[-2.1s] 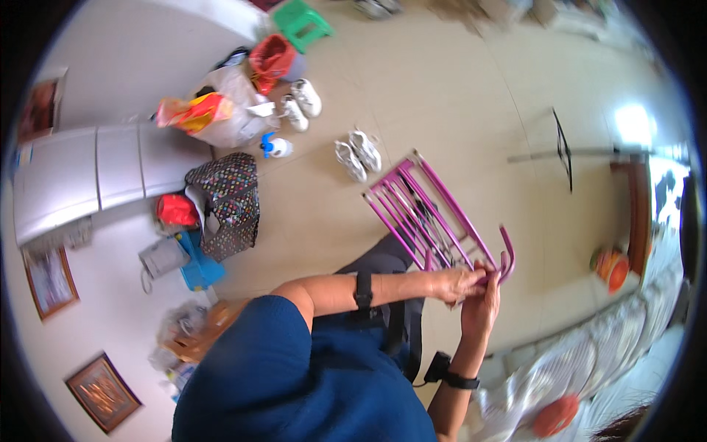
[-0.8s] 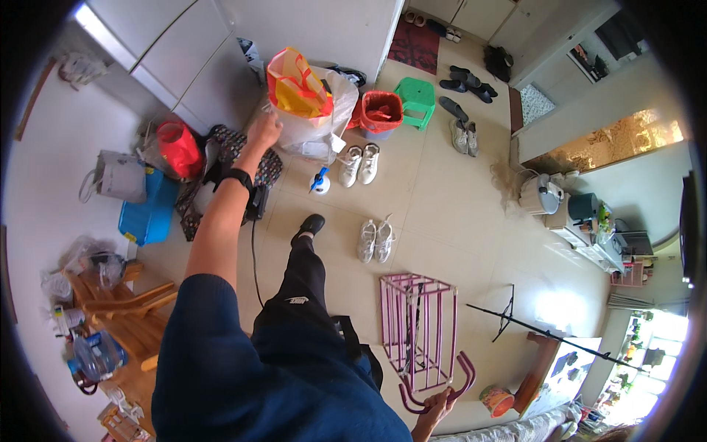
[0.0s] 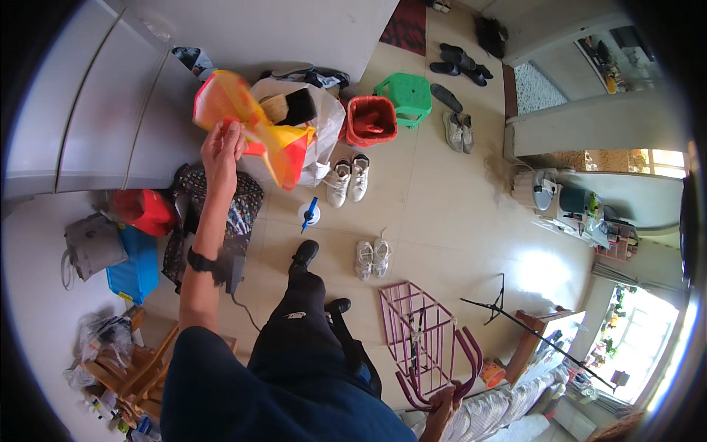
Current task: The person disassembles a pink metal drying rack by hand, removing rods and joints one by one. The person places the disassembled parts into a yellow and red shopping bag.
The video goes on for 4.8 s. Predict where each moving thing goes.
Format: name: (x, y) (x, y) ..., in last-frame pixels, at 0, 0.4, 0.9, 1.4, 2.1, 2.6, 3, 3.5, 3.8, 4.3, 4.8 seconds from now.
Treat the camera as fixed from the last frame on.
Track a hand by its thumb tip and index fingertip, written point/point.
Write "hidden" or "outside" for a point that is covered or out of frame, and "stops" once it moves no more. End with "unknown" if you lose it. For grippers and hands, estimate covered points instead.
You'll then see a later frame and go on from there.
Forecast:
curved pink tubes: (447, 387) (468, 366) (424, 364) (426, 373) (427, 386) (319, 299) (295, 274) (288, 245) (270, 253) (276, 260) hidden
yellow and red shopping bag: (254, 127) (279, 195) (389, 350) (443, 377) (403, 379) (314, 306) (291, 279) (283, 246) (271, 249) (280, 258) (299, 255)
left hand: (235, 125)/(239, 121) (250, 177)/(260, 135) (384, 356)/(401, 320) (440, 434)/(454, 431) (422, 384)/(429, 356) (288, 322)/(292, 318) (253, 280)/(254, 279) (249, 282)/(250, 279) (260, 278)/(254, 273) (268, 284)/(261, 284) (378, 309)/(380, 309)
right hand: (452, 387)/(452, 383) (461, 375)/(460, 366) (422, 353)/(414, 349) (441, 359)/(439, 350) (313, 365)/(307, 357) (390, 370)/(389, 366) (388, 392)/(384, 389) (394, 383)/(392, 378) (408, 387)/(405, 383) (398, 405)/(395, 401) (382, 420)/(378, 417)

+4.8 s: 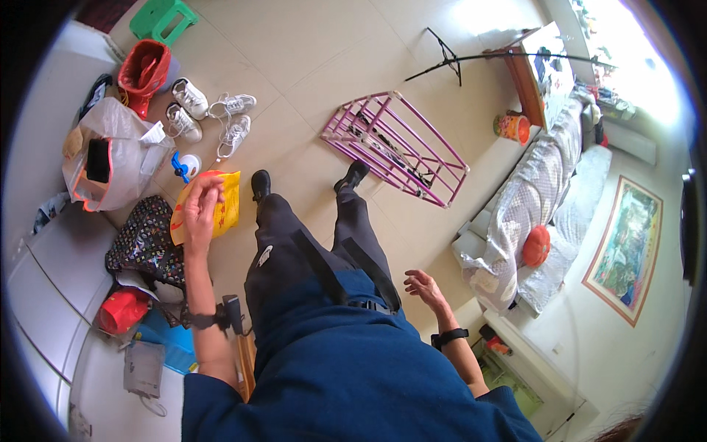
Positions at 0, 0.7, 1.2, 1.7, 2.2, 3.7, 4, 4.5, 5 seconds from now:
pink metal rack: (394, 147) (439, 142) (502, 109) (435, 131) (437, 136) (437, 147) (437, 158) (444, 163) (457, 161)
left hand: (212, 193)/(217, 189) (555, 211)/(563, 201) (466, 70)/(469, 57) (361, 133)/(351, 144) (354, 139)/(347, 146) (347, 127)/(343, 135) (343, 130)/(336, 138) (355, 121)/(348, 128) (368, 116)/(357, 125)
right hand: (410, 276)/(406, 274) (436, 180)/(430, 181) (412, 215)/(408, 215) (379, 179)/(381, 174) (375, 187)/(378, 190) (442, 199)/(436, 200) (441, 207)/(436, 208) (443, 211)/(438, 212) (449, 216)/(445, 219)

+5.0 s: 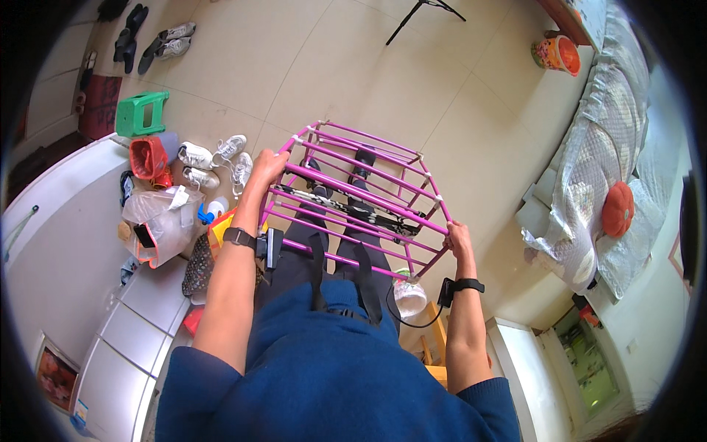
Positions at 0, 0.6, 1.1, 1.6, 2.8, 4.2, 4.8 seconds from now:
pink metal rack: (356, 199) (351, 192) (361, 196) (335, 169) (222, 206) (247, 126) (272, 130)
jointed pink rack section: hidden hidden hidden hidden (368, 179) (396, 172) (335, 211)
bundle of straight pink rods: hidden hidden hidden hidden hidden (379, 138) (326, 136)
left hand: (284, 156)/(279, 168) (274, 174)/(275, 178) (260, 157)/(261, 173) (197, 143)/(208, 166) (191, 253)/(193, 256) (265, 167)/(261, 158) (328, 160)/(337, 146)
right hand: (448, 220)/(445, 225) (429, 246)/(420, 254) (468, 228)/(461, 242) (493, 209)/(482, 224) (423, 205)/(425, 203) (439, 172)/(438, 171) (411, 166)/(407, 162)

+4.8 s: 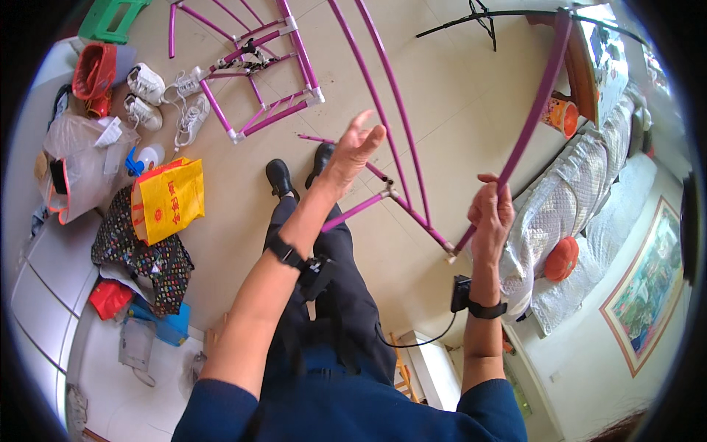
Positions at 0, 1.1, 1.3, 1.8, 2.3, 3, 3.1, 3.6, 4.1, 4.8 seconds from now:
jointed pink rack section: (431, 221) (418, 261) (413, 282) (419, 298) (415, 319) (406, 329) (407, 328) (363, 268) (313, 251) (362, 199)
bundle of straight pink rods: (381, 99) (284, 185) (314, 190) (341, 197) (347, 207) (333, 236) (329, 239) (248, 234) (258, 230) (235, 234)
left hand: (380, 132)/(378, 118) (293, 177)/(304, 182) (327, 178)/(336, 187) (359, 193)/(361, 196) (363, 198)/(360, 208) (344, 225)/(343, 233) (340, 231)/(339, 238) (253, 224)/(256, 227) (256, 214)/(260, 220) (235, 229)/(248, 226)
right hand: (491, 184)/(481, 176) (545, 231)/(528, 249) (562, 269)/(538, 274) (542, 310)/(524, 305) (536, 284)/(517, 293) (494, 262)/(484, 278) (483, 247)/(477, 263) (394, 214)/(394, 205) (318, 268)/(307, 249) (344, 215)/(351, 204)

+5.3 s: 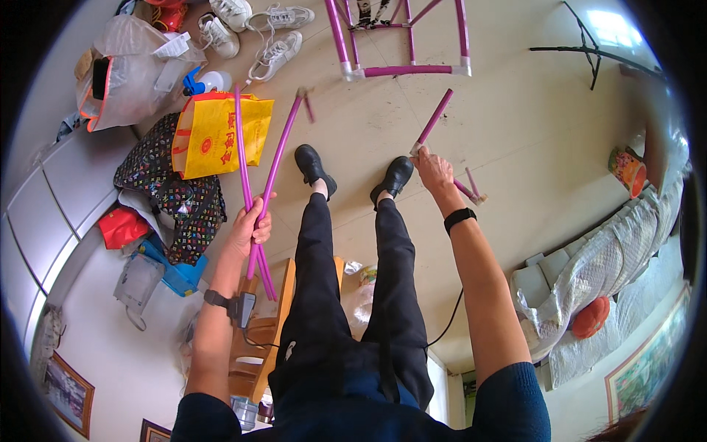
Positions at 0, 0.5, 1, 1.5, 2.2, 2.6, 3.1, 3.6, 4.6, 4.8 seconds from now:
yellow and red shopping bag: (223, 135) (223, 135) (223, 135) (223, 135) (223, 135) (223, 135) (223, 135) (261, 143) (259, 157) (254, 158)
jointed pink rack section: (442, 166) (421, 146) stops
bundle of straight pink rods: (258, 193) (279, 199) (314, 210) (298, 231) (287, 206) (281, 195) (299, 137) (228, 74) (260, 161) (276, 168)
left hand: (259, 198)/(275, 196) (277, 210)/(287, 218) (274, 227)/(273, 216) (254, 233)/(255, 223) (266, 224)/(266, 240) (272, 211)/(276, 225) (211, 159)/(194, 147) (257, 182)/(259, 171) (261, 193)/(261, 190) (261, 193)/(261, 188)
right hand: (411, 159)/(425, 157) (397, 149)/(413, 129) (376, 166)/(388, 170) (377, 211)/(388, 213) (368, 175)/(364, 179) (309, 185)/(306, 188) (255, 161)/(261, 150) (158, 122)/(159, 119) (237, 164)/(230, 156) (255, 169)/(245, 160)

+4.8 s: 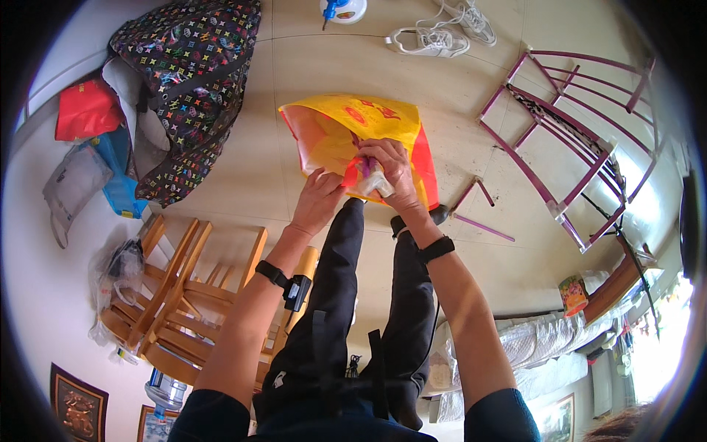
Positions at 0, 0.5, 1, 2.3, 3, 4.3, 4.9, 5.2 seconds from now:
curved pink tubes: (329, 104) (369, 101) (375, 78) hidden hidden hidden hidden hidden
yellow and red shopping bag: (359, 147) (380, 124) (427, 95) stops
jointed pink rack section: (466, 208) (466, 208) (466, 208) (443, 200) (421, 235) (434, 204) (425, 179) (426, 183)
bundle of straight pink rods: (370, 171) (399, 160) (422, 118) (422, 118) hidden hidden hidden hidden
left hand: (341, 193)/(345, 187) (314, 180)/(320, 179) (325, 171)/(326, 157) (433, 255)/(421, 267) (396, 252)/(381, 239) (385, 245)/(391, 230) (363, 258)/(365, 253) (356, 249)/(358, 244)
right hand: (366, 170)/(363, 152) (434, 206)/(427, 193) (487, 224)/(495, 214) (472, 254)/(482, 241) (473, 276)/(477, 276) (433, 252)/(442, 243) (443, 252)/(441, 245) (435, 248)/(433, 242)

